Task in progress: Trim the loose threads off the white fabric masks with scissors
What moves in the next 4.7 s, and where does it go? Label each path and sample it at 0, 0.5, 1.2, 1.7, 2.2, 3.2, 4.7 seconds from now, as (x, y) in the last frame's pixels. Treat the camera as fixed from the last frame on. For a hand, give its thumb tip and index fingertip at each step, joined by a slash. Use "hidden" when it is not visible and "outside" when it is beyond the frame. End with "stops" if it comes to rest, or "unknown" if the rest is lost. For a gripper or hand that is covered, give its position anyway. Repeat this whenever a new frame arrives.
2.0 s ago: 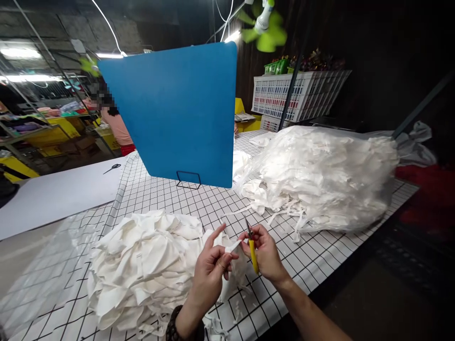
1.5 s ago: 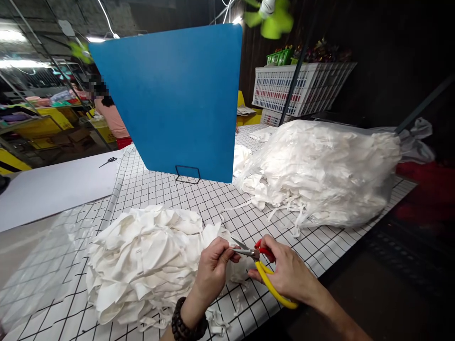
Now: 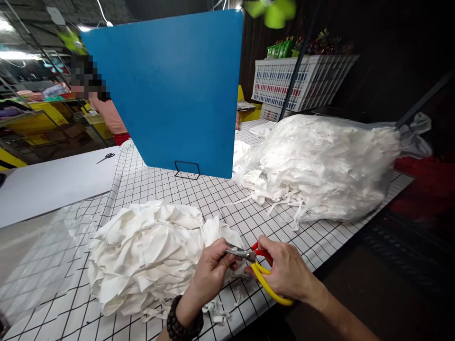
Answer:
red and yellow scissors: (258, 261) (258, 263) (219, 218) (246, 189) (238, 254) (236, 228) (252, 258)
white fabric mask: (223, 240) (224, 240) (221, 245) (236, 234) (244, 254) (240, 257) (230, 257)
left hand: (236, 252)/(238, 266) (236, 254)/(239, 267) (216, 259)/(220, 275) (261, 239)/(256, 256) (231, 223)/(241, 230) (224, 245)/(227, 251) (228, 253)/(234, 264)
right hand: (251, 269)/(263, 259) (252, 266)/(264, 262) (216, 224)/(220, 216) (238, 192)/(242, 183) (247, 244)/(238, 246) (227, 229)/(235, 222) (245, 268)/(257, 254)

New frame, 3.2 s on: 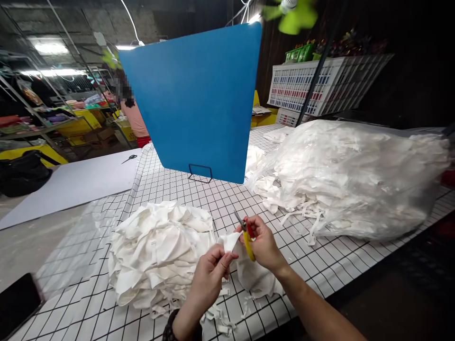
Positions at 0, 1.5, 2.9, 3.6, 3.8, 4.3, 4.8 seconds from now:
red and yellow scissors: (246, 236) (262, 269) (267, 274) (284, 243) (273, 214) (264, 239) (289, 225)
white fabric mask: (249, 267) (238, 265) (242, 273) (250, 270) (176, 223) (154, 232) hidden
left hand: (233, 252)/(236, 259) (237, 261)/(243, 274) (241, 268)/(244, 279) (229, 262)/(235, 256) (159, 220)/(153, 209) (231, 239)/(229, 235) (262, 225)/(266, 227)
right hand: (237, 236)/(246, 229) (254, 280)/(267, 267) (261, 279)/(274, 272) (278, 242)/(288, 244) (276, 216)/(277, 211) (260, 237)/(265, 239) (279, 224)/(290, 227)

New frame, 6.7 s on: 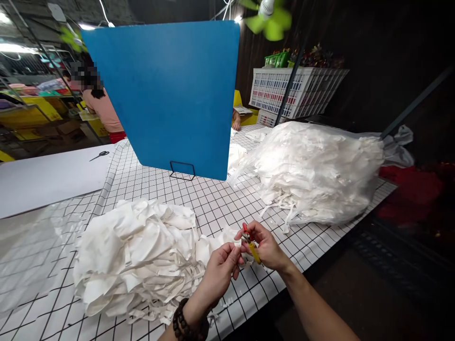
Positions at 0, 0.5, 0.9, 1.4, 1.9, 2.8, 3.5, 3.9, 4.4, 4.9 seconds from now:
red and yellow scissors: (250, 245) (240, 238) (257, 253) (253, 256) (254, 258) (263, 253) (272, 208) (250, 237) (241, 235) (240, 238)
white fabric mask: (224, 243) (225, 244) (224, 244) (223, 243) (222, 244) (224, 244) (238, 240) stops
left hand: (242, 246)/(244, 254) (225, 241)/(231, 248) (228, 243)/(234, 249) (232, 248)/(236, 258) (232, 250)/(235, 260) (233, 248)/(239, 255) (217, 248)/(212, 238) (218, 247)/(224, 231) (223, 241)/(228, 244) (224, 240)/(227, 245)
right hand: (241, 247)/(246, 237) (229, 241)/(239, 232) (250, 264)/(257, 247) (248, 264)/(255, 249) (245, 268)/(258, 254) (250, 260)/(262, 253) (260, 212)/(272, 209) (241, 241)/(250, 236) (229, 237)/(239, 234) (231, 242)/(238, 231)

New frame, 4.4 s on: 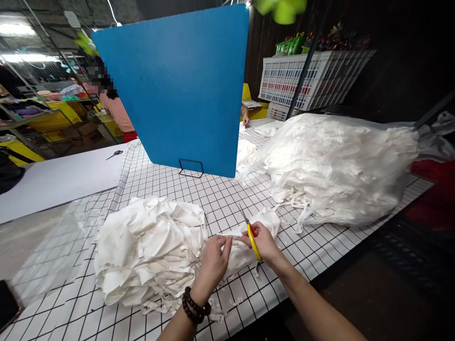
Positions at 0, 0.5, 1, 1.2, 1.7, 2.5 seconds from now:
red and yellow scissors: (250, 234) (250, 237) (244, 242) (253, 244) (257, 254) (259, 255)
left hand: (232, 239)/(236, 243) (233, 238)/(236, 244) (231, 242)/(233, 248) (232, 240)/(234, 246) (236, 245)/(240, 248) (238, 246)/(241, 252)
right hand: (238, 236)/(249, 232) (240, 240)/(247, 230) (232, 244)/(243, 236) (243, 246)/(252, 241) (249, 262)/(258, 248) (253, 259)/(263, 252)

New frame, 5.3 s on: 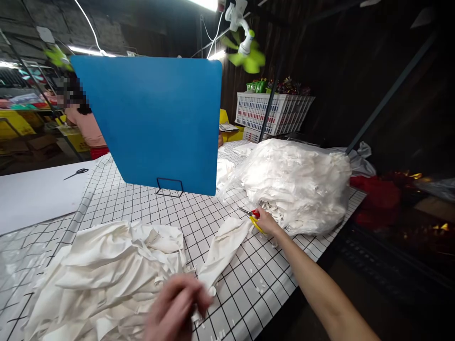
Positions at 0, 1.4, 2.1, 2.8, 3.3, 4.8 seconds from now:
red and yellow scissors: (254, 218) (237, 266) (253, 274) (250, 280) (250, 282) (250, 236)
white fabric mask: (225, 246) (214, 261) (216, 257) (217, 258) (217, 258) (225, 263)
left hand: (200, 280)/(206, 273) (228, 272)/(232, 277) (226, 270)/(230, 276) (229, 274)/(234, 279) (228, 275)/(234, 281) (216, 286)/(219, 265)
right hand: (251, 217)/(253, 213) (228, 269)/(235, 256) (247, 286)/(254, 269) (243, 292)/(253, 275) (245, 286)/(256, 277) (246, 239)/(251, 234)

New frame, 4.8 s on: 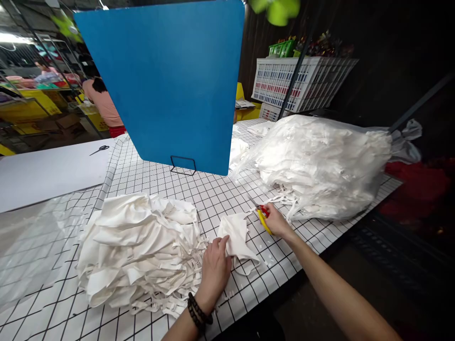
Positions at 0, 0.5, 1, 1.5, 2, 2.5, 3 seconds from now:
red and yellow scissors: (262, 215) (261, 214) (261, 242) (243, 243) (256, 251) (255, 253) (257, 255)
white fabric mask: (235, 237) (229, 234) (226, 241) (227, 249) (225, 251) stops
left hand: (226, 254)/(229, 238) (237, 238)/(243, 238) (243, 242)/(245, 246) (231, 243)/(235, 249) (233, 244)/(237, 249) (234, 246)/(239, 253) (235, 246)/(239, 254)
right hand: (257, 218)/(263, 214) (253, 215)/(259, 209) (249, 242)/(255, 234) (233, 243)/(243, 233) (251, 260)/(257, 244) (247, 261)/(256, 248) (250, 259)/(261, 251)

